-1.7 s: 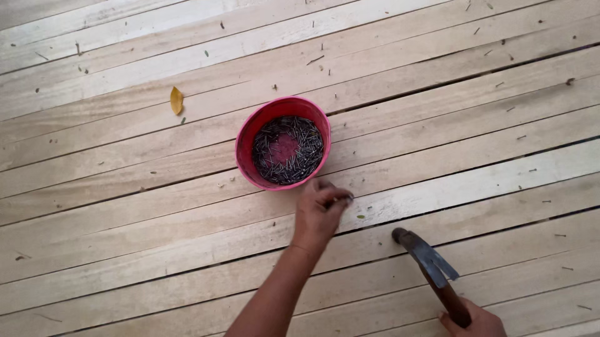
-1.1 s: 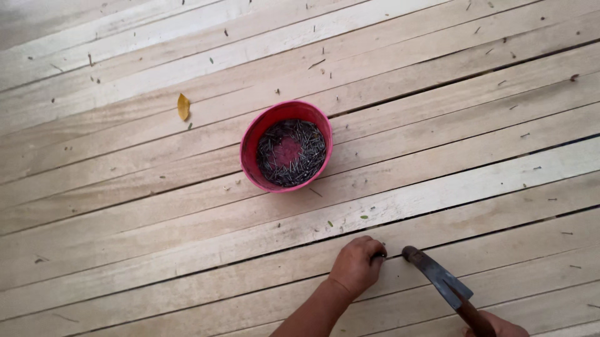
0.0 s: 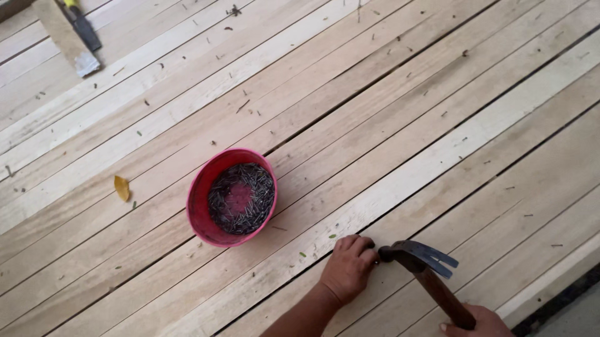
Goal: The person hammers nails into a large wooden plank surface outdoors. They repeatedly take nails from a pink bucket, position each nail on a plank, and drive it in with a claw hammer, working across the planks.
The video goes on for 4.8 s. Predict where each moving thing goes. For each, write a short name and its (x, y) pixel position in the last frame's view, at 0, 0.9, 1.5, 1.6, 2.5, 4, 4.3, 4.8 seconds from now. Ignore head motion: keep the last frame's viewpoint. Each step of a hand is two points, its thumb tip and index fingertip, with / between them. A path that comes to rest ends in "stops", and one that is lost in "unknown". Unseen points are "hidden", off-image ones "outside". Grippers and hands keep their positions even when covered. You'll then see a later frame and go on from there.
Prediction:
claw hammer with wooden handle: (428, 279) (399, 271) (408, 274) (410, 284) (398, 303) (394, 307) (392, 313) (386, 310)
small steel nail: (377, 260) (378, 247) (384, 247) hidden hidden (388, 258) (386, 262) (385, 263)
left hand: (372, 264)/(375, 255) (367, 260)/(372, 250) (378, 252)/(382, 245) (378, 251)/(386, 245) (380, 243)/(385, 239) (383, 260)/(386, 258) stops
right hand: (431, 322)/(440, 312) (371, 299)/(379, 295) (376, 302)/(378, 317) (374, 305)/(376, 321) (358, 318)/(359, 333) (353, 325)/outside (351, 334)/outside (347, 334)/outside

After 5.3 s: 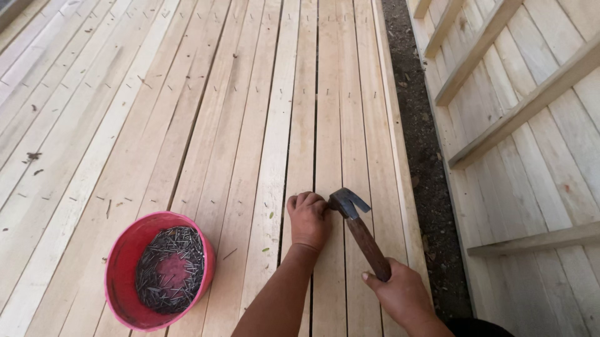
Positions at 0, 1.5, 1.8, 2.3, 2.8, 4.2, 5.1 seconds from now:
claw hammer with wooden handle: (359, 231) (362, 228) (356, 231) (359, 231) (363, 229) (388, 219) (389, 219)
left hand: (326, 208)/(328, 206) (314, 213)/(318, 211) (316, 213)/(319, 212) (316, 211)/(319, 209) (317, 211)/(321, 208) (188, 224)/(188, 219) (242, 200)/(241, 194)
right hand: (363, 276)/(377, 283) (365, 269)/(377, 271) (361, 271)/(373, 275) (363, 271)/(376, 276) (367, 272)/(377, 277) (377, 260)/(391, 273) (378, 257)/(391, 271)

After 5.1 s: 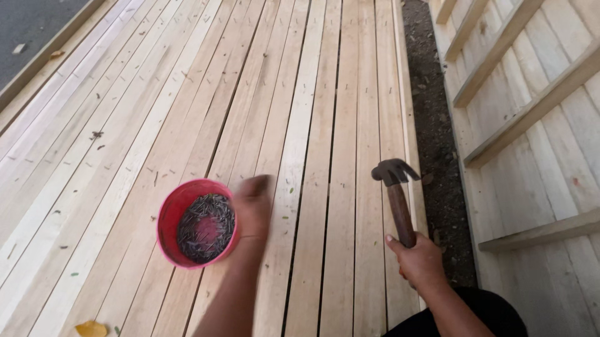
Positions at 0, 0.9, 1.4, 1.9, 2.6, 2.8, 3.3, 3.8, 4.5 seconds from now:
claw hammer with wooden handle: (398, 203) (395, 208) (395, 208) (389, 214) (399, 207) (392, 211) (392, 210) (390, 215) (386, 208)
left hand: (266, 178)/(266, 173) (363, 187)/(365, 183) (366, 191)/(367, 189) (364, 190)/(366, 189) (356, 194)/(359, 192) (356, 194)/(359, 193) (357, 193)/(359, 192) (355, 198)/(359, 194) (234, 203)/(223, 196)
right hand: (387, 237)/(398, 250) (385, 243)/(395, 255) (385, 244)/(396, 255) (383, 252)/(396, 262) (386, 243)/(395, 251) (385, 249)/(396, 257) (383, 245)/(394, 252) (383, 249)/(395, 258) (379, 243)/(393, 251)

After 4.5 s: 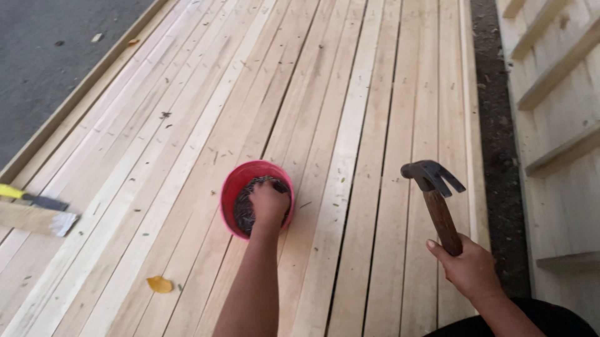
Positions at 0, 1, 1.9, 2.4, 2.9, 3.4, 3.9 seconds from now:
claw hammer with wooden handle: (438, 208) (453, 205) (475, 211) (474, 213) (473, 215) (472, 214) (466, 215)
left hand: (282, 188)/(271, 181) (266, 170)/(265, 166) (446, 186)/(449, 183) (449, 189)/(449, 188) stops
right hand: (427, 243)/(442, 253) (441, 239)/(458, 249) (453, 245)/(465, 260) (452, 246)/(461, 263) (451, 250)/(461, 263) (450, 251)/(460, 264) (447, 254)/(457, 264)

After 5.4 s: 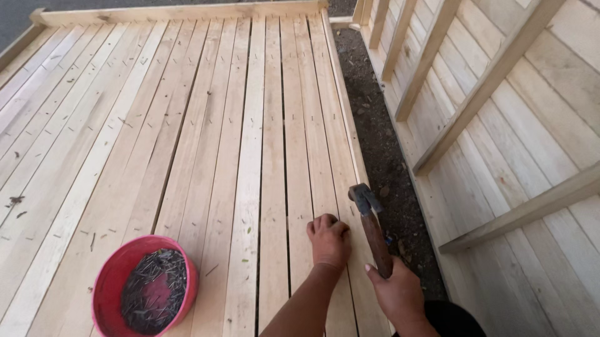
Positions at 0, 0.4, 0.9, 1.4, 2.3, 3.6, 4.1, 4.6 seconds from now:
small steel nail: (346, 227) (349, 221) (354, 213) (347, 219) stops
left hand: (347, 231)/(348, 228) (349, 212)/(345, 204) (351, 213)/(353, 210) (340, 222)/(337, 201) (341, 225)/(339, 206) (338, 230)/(330, 202) stops

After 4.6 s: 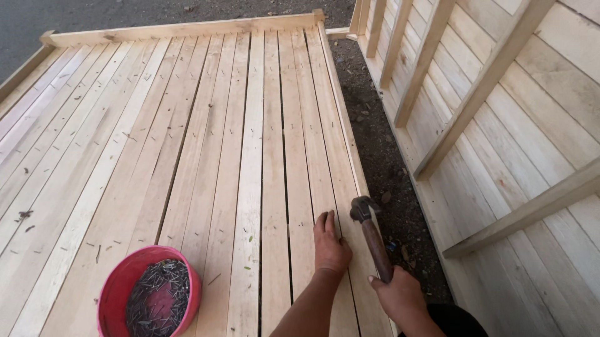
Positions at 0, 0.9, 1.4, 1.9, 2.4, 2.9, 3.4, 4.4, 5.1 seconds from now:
claw hammer with wooden handle: (371, 235) (360, 238) (348, 235) (338, 244) (344, 245) stops
pink bucket of nails: (149, 296) (149, 296) (149, 296) (149, 296) (149, 296) (156, 294) (173, 311) stops
left hand: (340, 238)/(330, 210) (317, 249)/(302, 217) (282, 251)/(267, 222) (282, 250)/(271, 218) (187, 273)/(162, 267) (199, 277)/(191, 270) (209, 303)/(202, 299) (181, 302)/(170, 284) (193, 291)/(190, 285)
right hand: (370, 281)/(382, 284) (363, 279)/(374, 282) (350, 276)/(363, 279) (345, 283)/(357, 284) (347, 281)/(360, 287) stops

